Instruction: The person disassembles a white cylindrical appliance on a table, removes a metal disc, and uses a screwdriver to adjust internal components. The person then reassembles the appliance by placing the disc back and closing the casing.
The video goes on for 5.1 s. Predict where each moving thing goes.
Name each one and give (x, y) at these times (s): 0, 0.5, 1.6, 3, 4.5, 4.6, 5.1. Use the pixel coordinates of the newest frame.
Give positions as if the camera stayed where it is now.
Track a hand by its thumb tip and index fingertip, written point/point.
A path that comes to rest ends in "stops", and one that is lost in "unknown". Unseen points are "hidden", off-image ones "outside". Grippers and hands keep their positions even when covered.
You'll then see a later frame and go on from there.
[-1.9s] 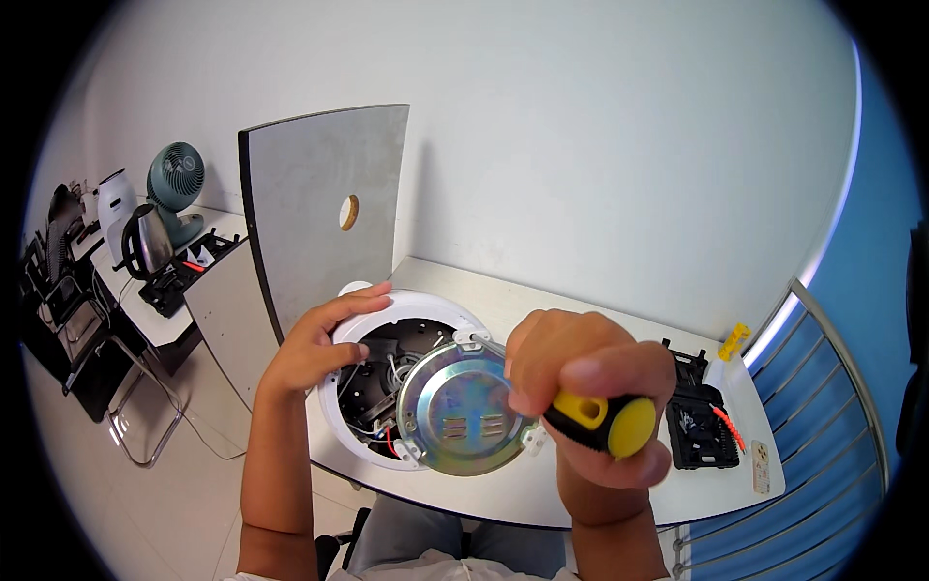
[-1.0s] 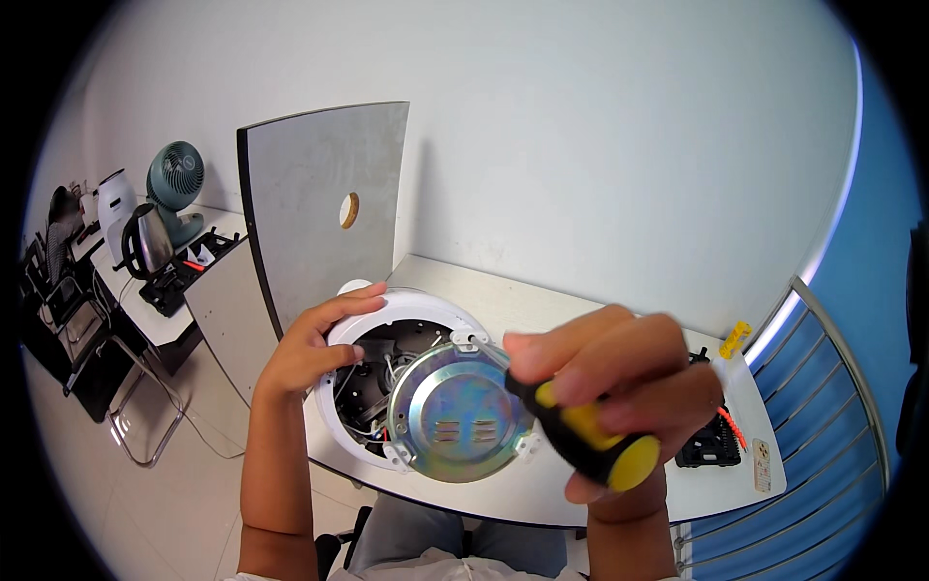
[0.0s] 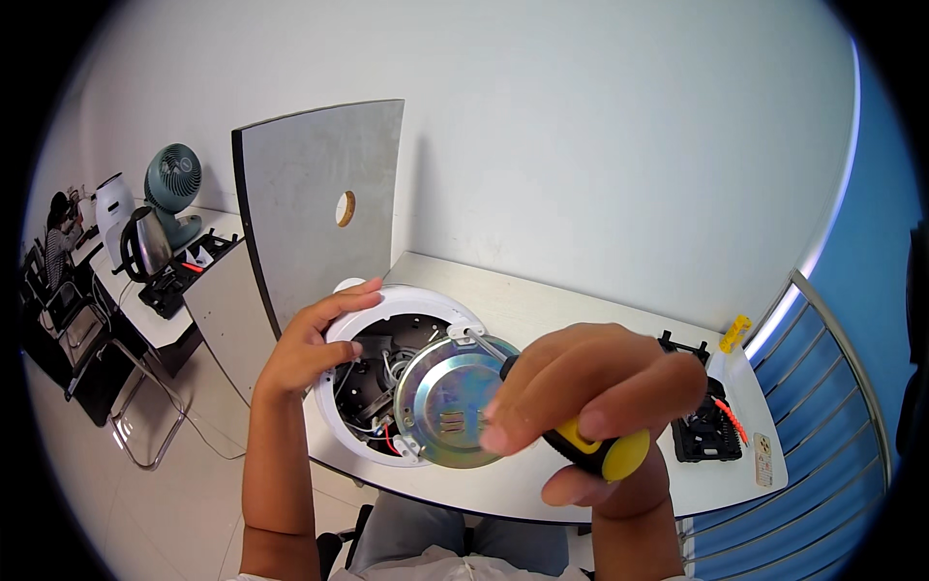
white cylindrical rice cooker: (396, 373) (398, 374) (411, 380) (420, 383) (427, 385) stops
iridescent metal base disc: (462, 401) (464, 399) (479, 409) (455, 417) (446, 412) stops
black and yellow screwdriver: (570, 426) (545, 401) (590, 421) (607, 428) (622, 445) (622, 445) (626, 434)
left hand: (356, 359)/(380, 301) (359, 361)/(380, 302) (369, 370)/(396, 312) (365, 384)/(385, 325) (360, 381)/(388, 321) (360, 382)/(385, 322) (368, 381)/(384, 320)
right hand: (538, 501)/(579, 435) (545, 459)/(586, 378) (616, 469)/(616, 453) (619, 484)/(636, 459) (646, 475)/(636, 476) (641, 475)/(639, 470) (618, 484)/(659, 450)

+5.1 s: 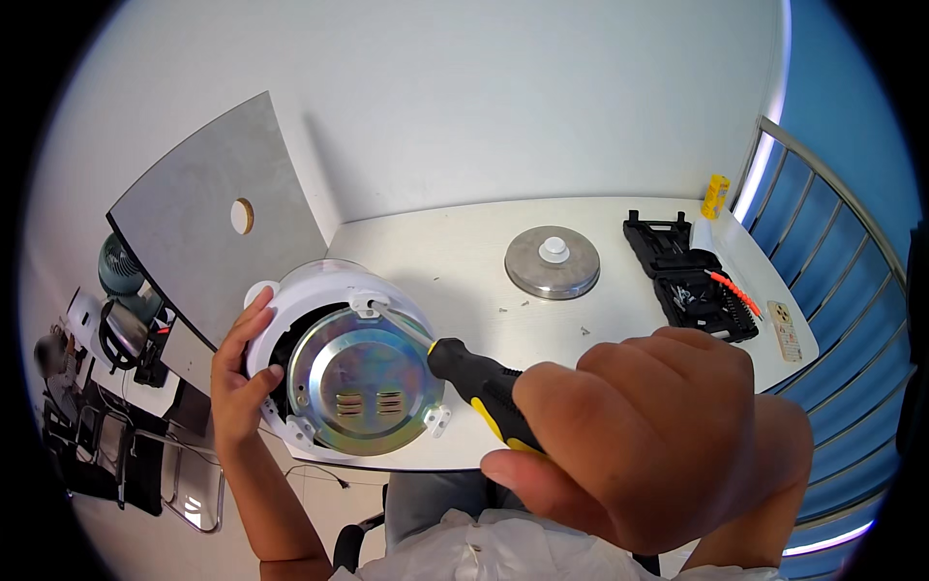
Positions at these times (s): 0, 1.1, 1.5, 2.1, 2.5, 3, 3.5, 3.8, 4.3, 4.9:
white cylindrical rice cooker: (340, 359) (318, 353) (308, 350) (314, 349) (296, 350) (304, 347) (308, 336) (315, 338) (337, 318) (351, 311)
iridescent metal base disc: (364, 382) (384, 374) (383, 366) (393, 365) (348, 353) (330, 362) (335, 363) (342, 364) (363, 340) (380, 334)
black and yellow screwdriver: (482, 385) (556, 345) (613, 326) (608, 289) (471, 259) (298, 302) (182, 303) (175, 276) (228, 167) (444, 241)
left hand: (277, 377)/(272, 312) (342, 394)/(326, 335) (376, 397)/(363, 340) (379, 379)/(350, 312) (309, 374)/(276, 313) (265, 356)/(255, 290) (264, 347)/(267, 282) (273, 348)/(270, 284) (296, 291)/(317, 235) (302, 294)/(323, 233)
right hand: (495, 458)/(542, 404) (580, 409)/(629, 337) (652, 371)/(676, 322) (702, 297)/(676, 268) (597, 253)/(585, 205) (349, 461)/(324, 237) (218, 466)/(183, 207) (188, 353)/(183, 199) (225, 154)/(252, 100) (499, 290)/(455, 201)

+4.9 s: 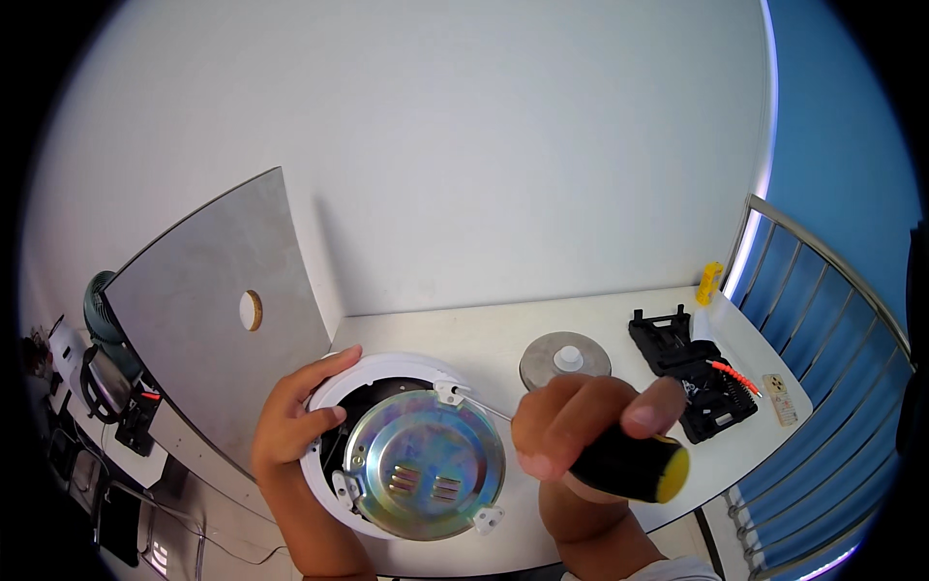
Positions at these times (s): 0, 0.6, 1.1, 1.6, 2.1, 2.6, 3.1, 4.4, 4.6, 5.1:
iridescent metal base disc: (425, 465) (435, 466) (434, 467) (427, 471) (427, 472) (430, 475) (450, 481) (462, 479) (462, 472) (471, 477)
black and yellow screwdriver: (602, 455) (603, 434) (591, 433) (604, 439) (589, 443) (596, 447) (623, 440) (646, 464) (657, 469) (638, 464)
left hand: (337, 421)/(357, 357) (346, 434)/(362, 375) (335, 442)/(363, 382) (331, 443)/(361, 385) (329, 445)/(357, 386) (329, 444)/(358, 386) stops
right hand: (648, 489)/(620, 426) (642, 494)/(594, 383) (692, 492)/(563, 384) (634, 537)/(608, 362) (605, 530)/(586, 354) (589, 537)/(591, 359) (604, 526)/(630, 350) (649, 539)/(652, 442) (643, 481)/(640, 446) (630, 500)/(605, 403)

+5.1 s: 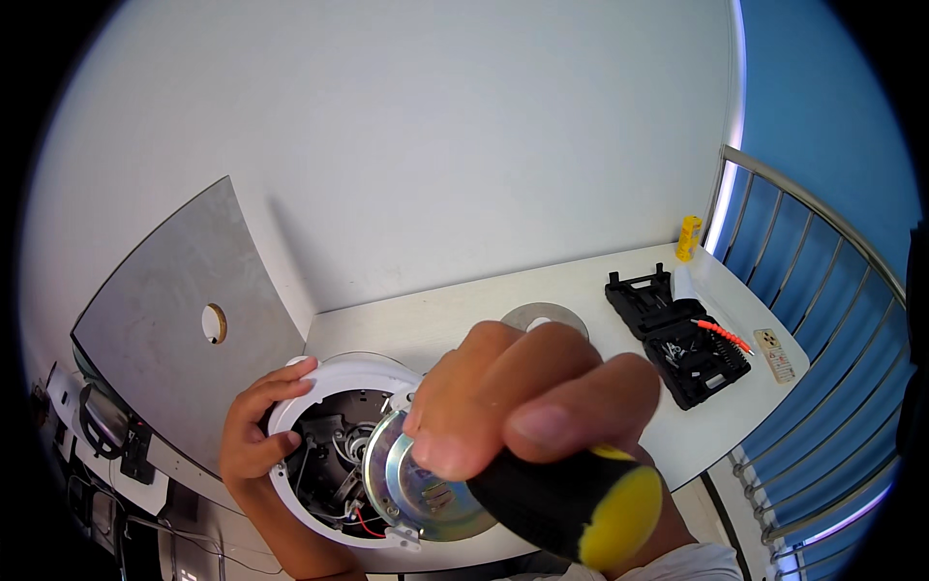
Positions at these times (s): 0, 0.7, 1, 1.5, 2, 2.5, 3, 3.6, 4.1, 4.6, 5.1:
iridescent metal base disc: (438, 471) (440, 466) (440, 461) (439, 462) (439, 463) (441, 463) (441, 464) (443, 471) (399, 478) (419, 474) (439, 468)
black and yellow screwdriver: (549, 497) (561, 491) (538, 476) (430, 548) (494, 499) (501, 486) (513, 485) (549, 478) (429, 534) outside (404, 516)
right hand: (547, 535)/(494, 420) (571, 545)/(489, 453) outside/(443, 414) outside/(342, 510) outside/(470, 450) (709, 516)/(480, 441) (685, 471)/(491, 387) (740, 412)/(480, 440) outside/(376, 417) (783, 565)/(360, 513) (551, 555)/(369, 445)

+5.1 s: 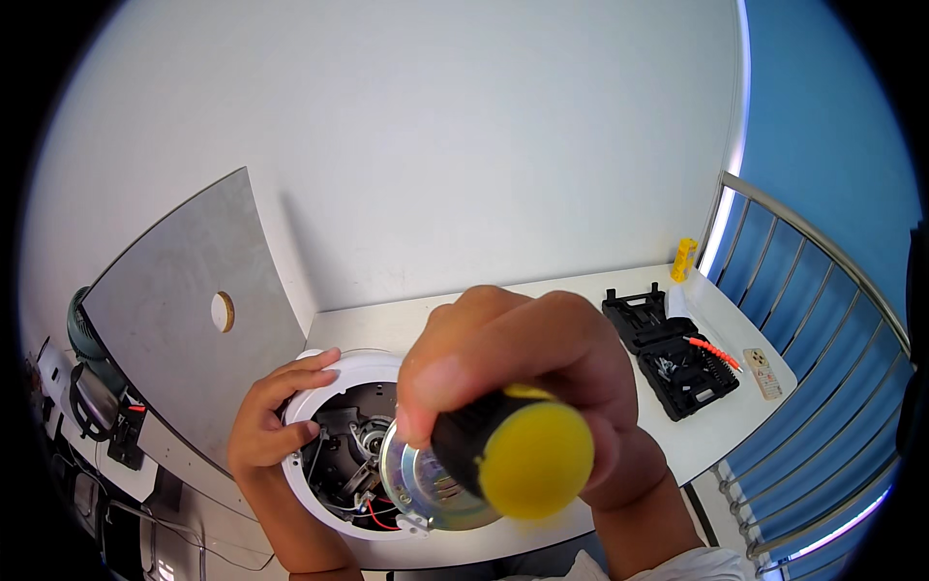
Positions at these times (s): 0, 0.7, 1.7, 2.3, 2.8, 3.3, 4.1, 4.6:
black and yellow screwdriver: (501, 447) (575, 454) (583, 495) (566, 437) (604, 466) (563, 465) (561, 458) (565, 471)
right hand: (623, 457)/(460, 395) (655, 519)/(545, 479) (684, 553)/(582, 442) (616, 553)/(579, 357) outside/(635, 393) outside/(568, 419) (573, 559)/(606, 429) (595, 577)/(577, 442)

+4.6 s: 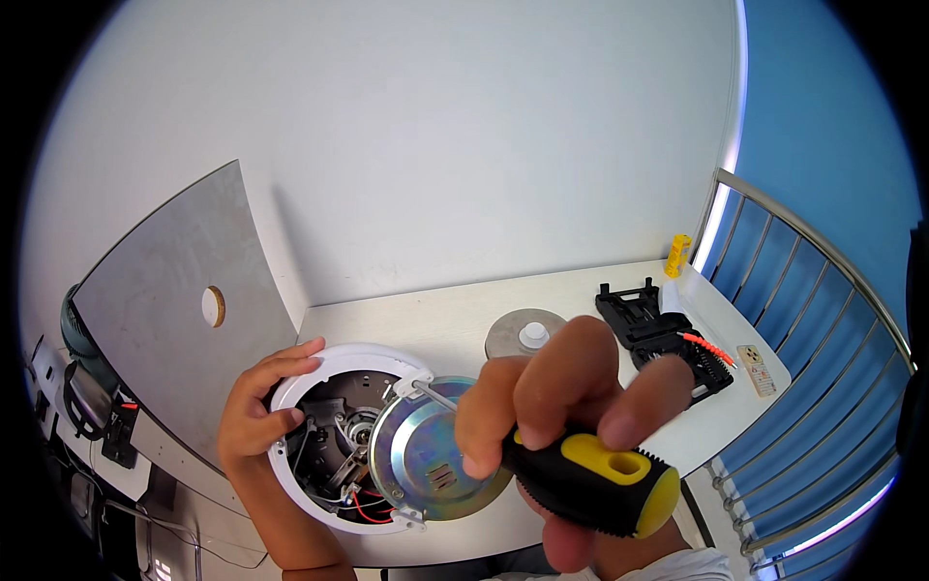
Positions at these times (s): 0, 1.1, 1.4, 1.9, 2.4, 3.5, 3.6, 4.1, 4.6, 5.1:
white cylindrical rice cooker: (364, 437) (365, 437) (364, 439) (365, 438) (368, 437) (372, 437) (369, 439) (370, 427) (328, 415) (389, 416)
iridescent metal base disc: (443, 449) (441, 448) (439, 449) (442, 448) (447, 450) (482, 437) (496, 436) (520, 452) stops
black and yellow screwdriver: (566, 469) (575, 457) (579, 462) (568, 453) (584, 458) (636, 457) (610, 446) (621, 360) (634, 359) (637, 364)
small metal screw: hidden hidden hidden hidden hidden (488, 350) (476, 353) (554, 400) (562, 404) (556, 411)
left hand: (299, 421)/(315, 365) (301, 421)/(315, 365) (301, 422)/(313, 365) (300, 422)/(314, 365) (300, 424)/(317, 365) (303, 423)/(320, 365) (304, 424)/(319, 364) (299, 405)/(310, 347) (251, 383)/(252, 346) (489, 461)/(488, 424)
right hand: (597, 579)/(579, 439) (607, 552)/(587, 419) (591, 566)/(600, 435) (550, 569)/(604, 408) (593, 547)/(659, 453) (651, 571)/(753, 478) (633, 549)/(717, 467) (637, 340)/(653, 314) (667, 333)/(666, 324) (677, 335)/(669, 326)

